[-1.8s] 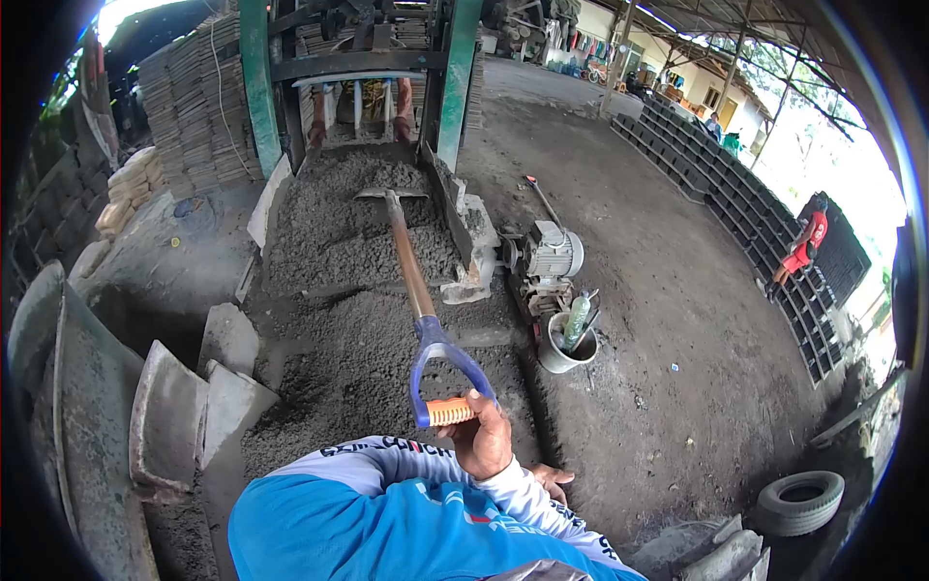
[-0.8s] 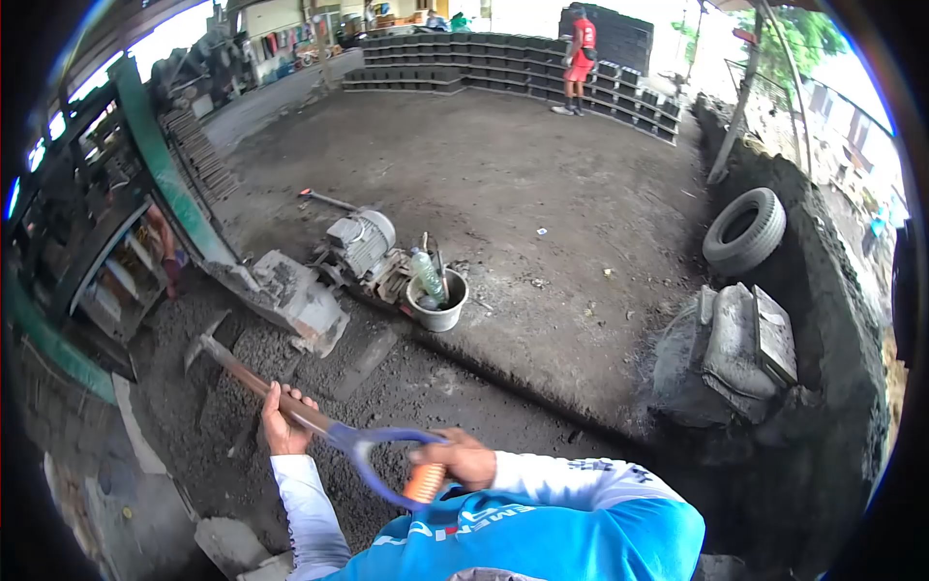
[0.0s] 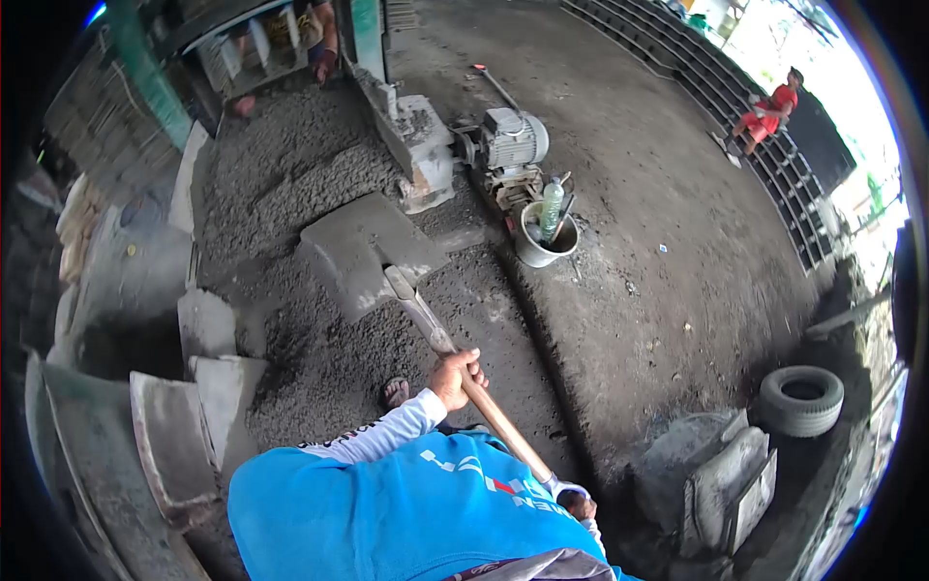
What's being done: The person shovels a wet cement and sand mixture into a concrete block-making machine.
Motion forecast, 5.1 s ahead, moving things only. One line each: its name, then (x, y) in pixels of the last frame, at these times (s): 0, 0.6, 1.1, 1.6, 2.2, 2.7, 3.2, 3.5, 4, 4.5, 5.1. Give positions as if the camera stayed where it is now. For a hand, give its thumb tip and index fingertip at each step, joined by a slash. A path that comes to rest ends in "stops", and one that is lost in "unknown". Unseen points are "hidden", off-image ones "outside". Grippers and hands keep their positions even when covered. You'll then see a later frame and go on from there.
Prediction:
shovel with wooden shaft and blue handle: (451, 359) (458, 333) (372, 194) (442, 221) (246, 143) (320, 177) (392, 297) (349, 244) (397, 289) (417, 424) (395, 466)
left hand: (474, 349)/(470, 358) (483, 320)/(479, 330) (350, 147)/(354, 163) (415, 195)/(470, 211) (248, 180)/(279, 158) (299, 154)/(308, 165) (396, 286)/(399, 294) (349, 212)/(349, 220) (402, 270)/(402, 278) (384, 405)/(393, 411) (363, 460)/(371, 465)
right hand: (580, 494)/(573, 494) (619, 494)/(614, 496) (539, 356)/(545, 357) (862, 316)/(855, 320) unknown

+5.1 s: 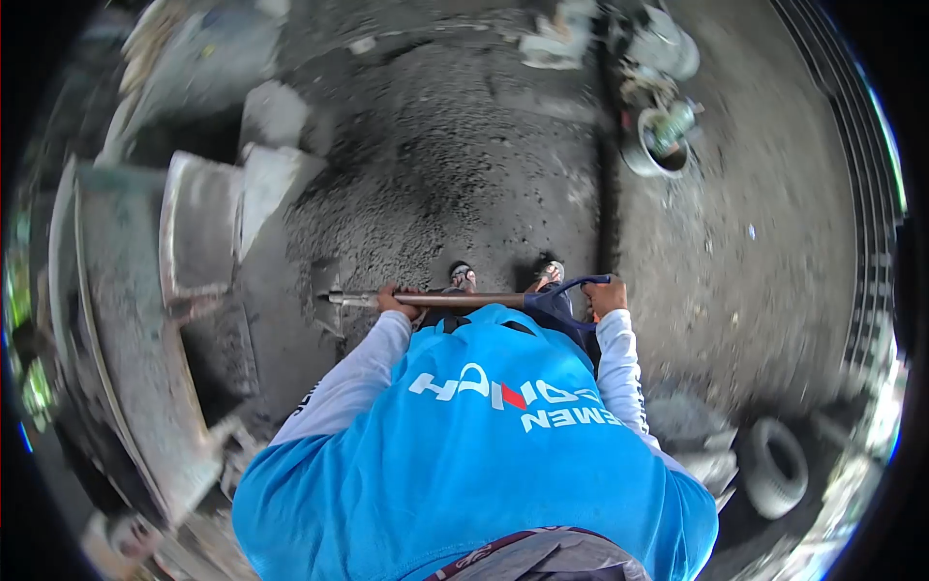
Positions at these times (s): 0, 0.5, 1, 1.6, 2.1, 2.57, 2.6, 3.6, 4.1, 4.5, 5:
shovel with wooden shaft and blue handle: (421, 299) (455, 338) (483, 406) (301, 451) (279, 383) (362, 363) (361, 368) (428, 469) (489, 434) (428, 427) (420, 381)
left hand: (390, 283)/(396, 290) (412, 360)/(423, 358) (458, 408)/(464, 401) (286, 390)/(294, 378) (277, 348)/(280, 343) (389, 325)/(391, 318) (388, 328)/(389, 322) (505, 535)/(507, 522) (562, 487)/(562, 473) (503, 471)/(505, 463) (482, 473)/(493, 468)
right hand: (586, 284)/(591, 286) (523, 203)/(512, 184) (507, 377)/(509, 352) (325, 486)/(289, 487) (292, 396)/(276, 397) (451, 370)/(421, 376) (449, 373)/(418, 380) (409, 435)/(412, 434) (489, 424)/(492, 423) (429, 422)/(431, 420) (416, 374)/(418, 371)

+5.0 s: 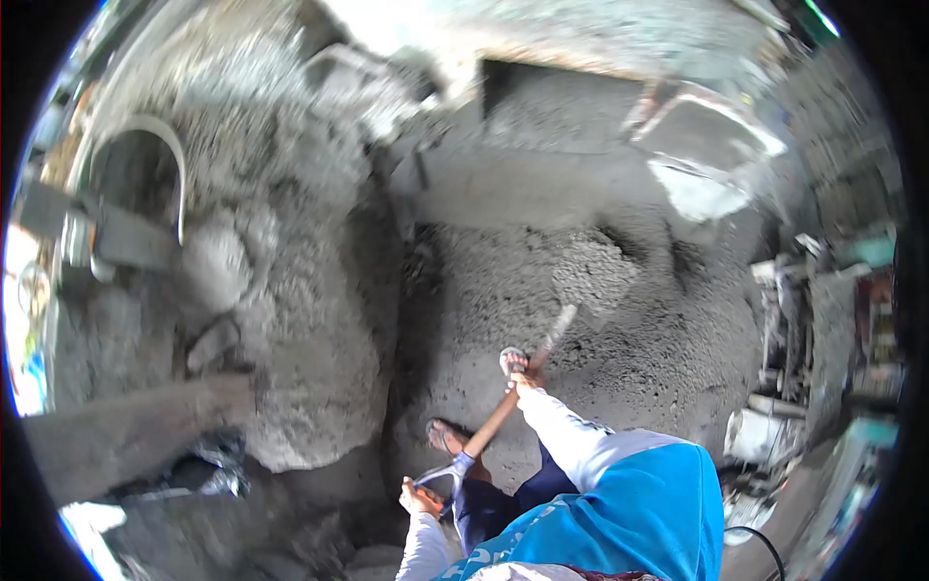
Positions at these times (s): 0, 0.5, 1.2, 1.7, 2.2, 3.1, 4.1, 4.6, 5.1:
shovel with wooden shaft and blue handle: (520, 388) (798, 368) (474, 407) (454, 386) (528, 402) (836, 442) (511, 399) (590, 428) (870, 385)
left hand: (404, 477)/(419, 491) (695, 438)/(687, 436) (383, 517)/(394, 526) (379, 463)/(387, 471) (409, 478)/(417, 491) (703, 528)/(692, 516) (438, 467)/(442, 478) (460, 499)/(465, 515) (856, 447)/(844, 445)
right hand: (513, 373)/(515, 373) (816, 329)/(809, 330) (462, 406)/(463, 410) (449, 375)/(450, 378) (517, 390)/(518, 391) (861, 396)/(852, 392) (500, 388)/(500, 391) (579, 423)/(580, 423) (869, 341)/(867, 340)

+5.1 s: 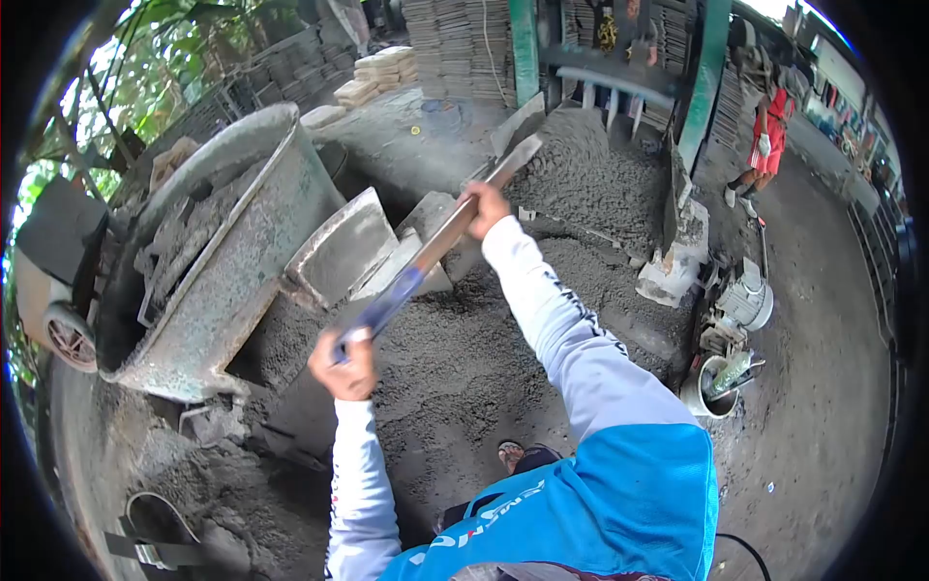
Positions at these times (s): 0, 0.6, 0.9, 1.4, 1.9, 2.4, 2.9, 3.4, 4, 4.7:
shovel with wooden shaft and blue handle: (453, 229) (496, 333) (410, 459) (424, 529) (412, 528) (442, 471) (398, 413) (309, 382) (318, 370) (417, 448)
left hand: (368, 338)/(362, 354) (430, 507)/(421, 495) (379, 570)/(365, 558) outside (409, 507)/(418, 504) (444, 454)/(451, 455) (405, 399)/(410, 406) (315, 362)/(316, 365) (322, 351)/(321, 354) (434, 447)/(437, 456)
right hand: (473, 188)/(474, 190) (473, 353)/(475, 353) (413, 432)/(416, 431) (412, 518)/(414, 527) (446, 468)/(435, 469) (588, 404)/(585, 401) (557, 457)/(564, 464) (380, 439)/(382, 450) (389, 418)/(391, 423) (532, 531)/(535, 536)

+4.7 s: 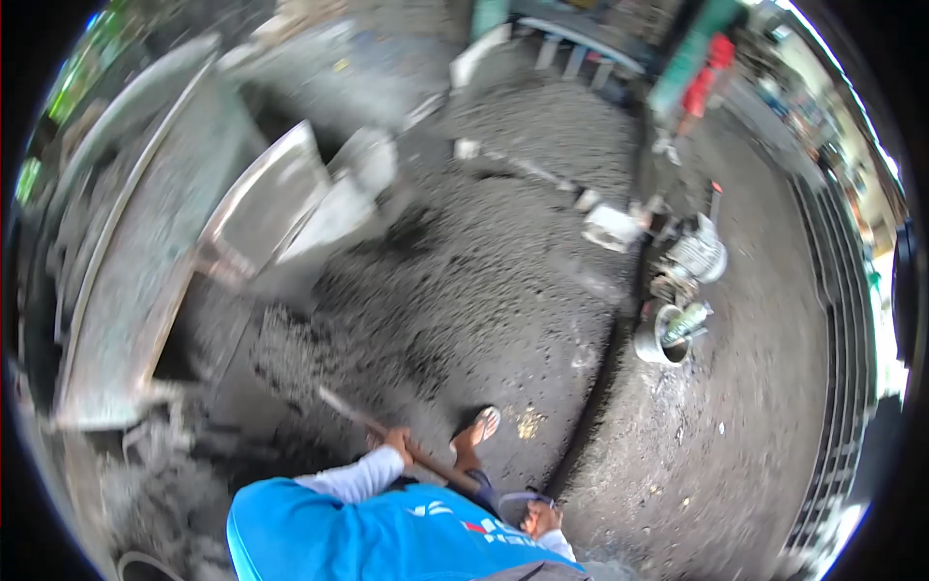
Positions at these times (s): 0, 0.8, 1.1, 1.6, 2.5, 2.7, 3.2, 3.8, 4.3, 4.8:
shovel with wooden shaft and blue handle: (386, 433) (670, 189) (599, 187) (439, 354) (270, 379) (214, 367) (177, 357) (221, 355) (320, 399) (451, 416)
left hand: (401, 425)/(405, 434) (668, 160)/(659, 164) (612, 206)/(602, 212) (469, 340)/(467, 352) (255, 355)/(278, 361) (206, 340)/(226, 343) (195, 358)/(208, 349) (232, 370)/(265, 365) (315, 376)/(320, 385) (455, 392)/(452, 401)
right hand: (531, 504)/(535, 509) (670, 367)/(682, 370) (563, 376)/(567, 372) (574, 466)/(574, 451) (408, 418)/(410, 432) (294, 420)/(299, 431) (217, 402)/(224, 414) (307, 394)/(307, 398) (471, 467)/(476, 471) (564, 528)/(567, 529)

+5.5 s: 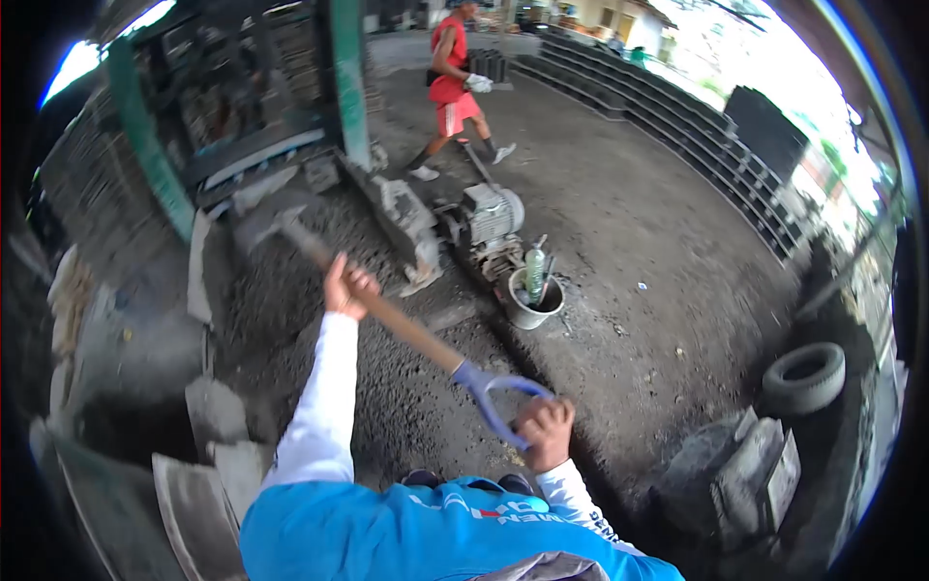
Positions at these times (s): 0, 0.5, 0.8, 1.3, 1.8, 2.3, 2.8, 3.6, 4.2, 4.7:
shovel with wooden shaft and blue handle: (370, 301) (382, 366) (422, 433) (459, 427) (415, 353) (351, 275) (440, 344) (455, 352) (385, 261) (516, 284)
left hand: (343, 254)/(345, 276) (362, 324)/(364, 339) (437, 418)/(438, 427) (481, 419)/(473, 420) (390, 308)/(387, 314) (331, 238)/(328, 247) (461, 333)/(459, 340) (463, 332)/(460, 339) (352, 212)/(353, 224) (483, 268)/(522, 277)
right hand: (520, 433)/(525, 425) (510, 467)/(507, 456) (567, 491)/(585, 475) (598, 500)/(595, 503) (598, 452)/(597, 461) (480, 349)/(475, 359) (605, 452)/(600, 451) (614, 468)/(608, 468) (515, 341)/(507, 345) (787, 237)/(782, 228)

